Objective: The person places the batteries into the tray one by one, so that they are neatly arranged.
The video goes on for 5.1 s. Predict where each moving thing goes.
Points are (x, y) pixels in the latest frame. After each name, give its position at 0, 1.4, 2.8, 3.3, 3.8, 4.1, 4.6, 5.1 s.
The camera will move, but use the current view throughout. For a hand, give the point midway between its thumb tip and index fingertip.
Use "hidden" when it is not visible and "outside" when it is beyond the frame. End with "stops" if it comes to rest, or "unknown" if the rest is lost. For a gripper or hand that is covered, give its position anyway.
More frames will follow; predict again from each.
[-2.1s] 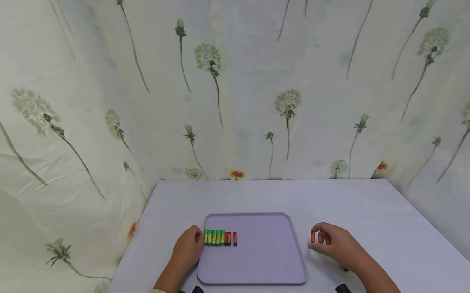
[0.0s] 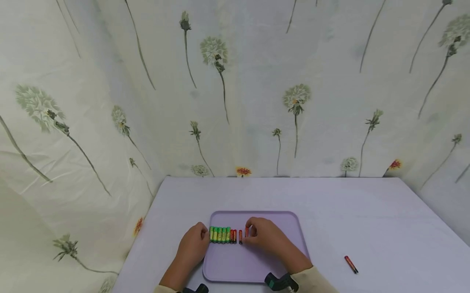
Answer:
right hand: (253, 231) (247, 236) (246, 234) (256, 229) (284, 226) (312, 230) (347, 246) (351, 261)

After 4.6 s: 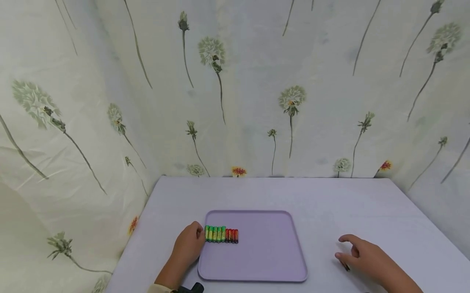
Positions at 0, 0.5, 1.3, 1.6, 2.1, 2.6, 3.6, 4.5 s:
red and black battery: (344, 263) (344, 263) (343, 262) (341, 259) (311, 247) (277, 235) (243, 234) (240, 235)
right hand: (340, 244) (343, 259) (345, 261) (341, 258) (314, 246) (283, 235) (250, 236) (247, 236)

